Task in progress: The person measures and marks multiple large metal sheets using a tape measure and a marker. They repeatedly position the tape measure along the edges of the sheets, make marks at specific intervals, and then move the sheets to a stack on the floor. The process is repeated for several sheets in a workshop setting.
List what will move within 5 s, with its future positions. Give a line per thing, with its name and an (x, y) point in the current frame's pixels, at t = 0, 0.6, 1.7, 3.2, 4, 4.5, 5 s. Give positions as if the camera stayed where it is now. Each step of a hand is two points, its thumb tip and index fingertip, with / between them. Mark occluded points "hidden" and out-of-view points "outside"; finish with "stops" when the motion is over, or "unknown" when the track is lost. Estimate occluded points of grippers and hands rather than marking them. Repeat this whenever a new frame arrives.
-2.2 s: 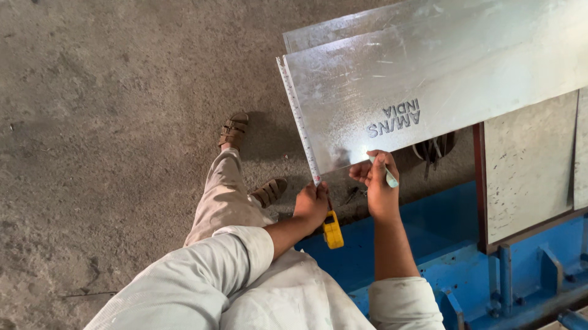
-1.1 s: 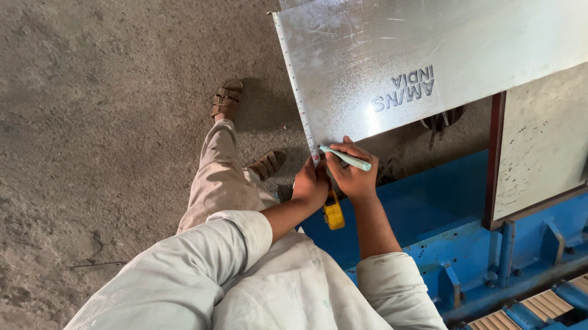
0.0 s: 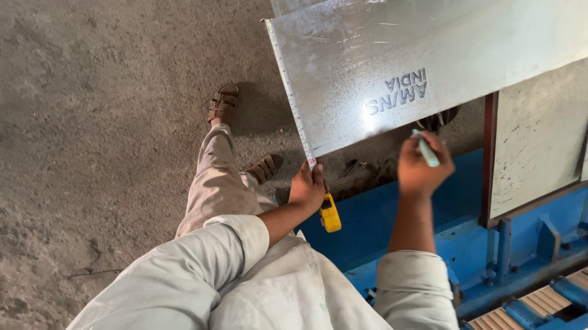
yellow tape measure: (329, 215) (291, 193) (290, 172) (232, 177) (210, 181) (286, 131) outside
pale green marker: (425, 149) (381, 168) (383, 162) (369, 97) (371, 129) (361, 117) (391, 159)
long metal sheet with AM/NS logo: (432, 55) (504, 63) (479, 78) (530, 125) stops
long plain metal sheet: hidden outside outside outside (573, 14) outside outside
left hand: (321, 164)/(323, 165) (303, 143)/(301, 156) (311, 137)/(298, 145) (252, 126)/(244, 142) (234, 131)/(228, 133) (308, 84)/(297, 98) outside
right hand: (412, 135)/(415, 131) (383, 152)/(385, 156) (390, 147)/(380, 147) (345, 86)/(354, 87) (350, 110)/(359, 110) (340, 107)/(350, 112) (373, 141)/(377, 145)

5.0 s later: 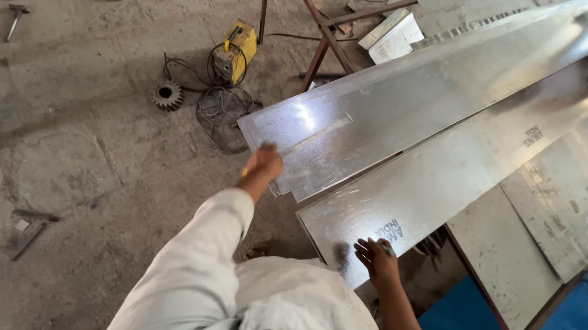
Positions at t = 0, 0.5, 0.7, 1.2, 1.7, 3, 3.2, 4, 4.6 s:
yellow tape measure: (248, 171) (266, 156) (264, 155) (242, 159) (258, 203) (304, 277) (323, 291) (344, 312) (343, 311)
pale green marker: (389, 250) (383, 263) (373, 232) (331, 185) (369, 250) (356, 282) (342, 281) (359, 297) (359, 294)
long plain metal sheet: (436, 101) (424, 97) (417, 94) (407, 97) (427, 134) (443, 186) stops
left hand: (278, 162)/(274, 153) (273, 130)/(268, 118) (270, 131)/(266, 118) (268, 144)/(270, 127) (279, 179)/(278, 174) (297, 230)/(300, 251) (302, 243)/(312, 261) (316, 251)/(316, 262) (324, 270)/(323, 271)
right hand: (371, 241)/(374, 242) (367, 251)/(370, 254) (356, 225)/(358, 228) (318, 180)/(321, 184) (351, 239)/(361, 245) (345, 271)/(351, 270) (328, 273)/(330, 274) (343, 291)/(344, 294) (347, 286)/(345, 289)

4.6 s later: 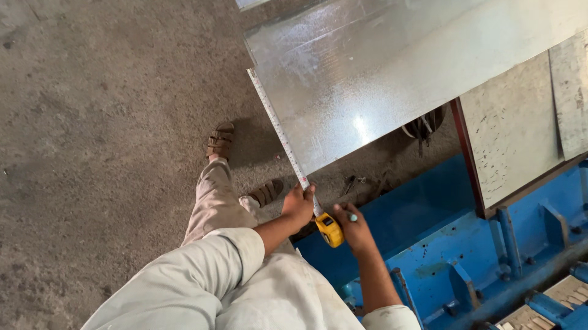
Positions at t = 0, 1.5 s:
yellow tape measure: (330, 230) (446, 322)
left hand: (314, 187)/(314, 188) (322, 234)/(330, 225)

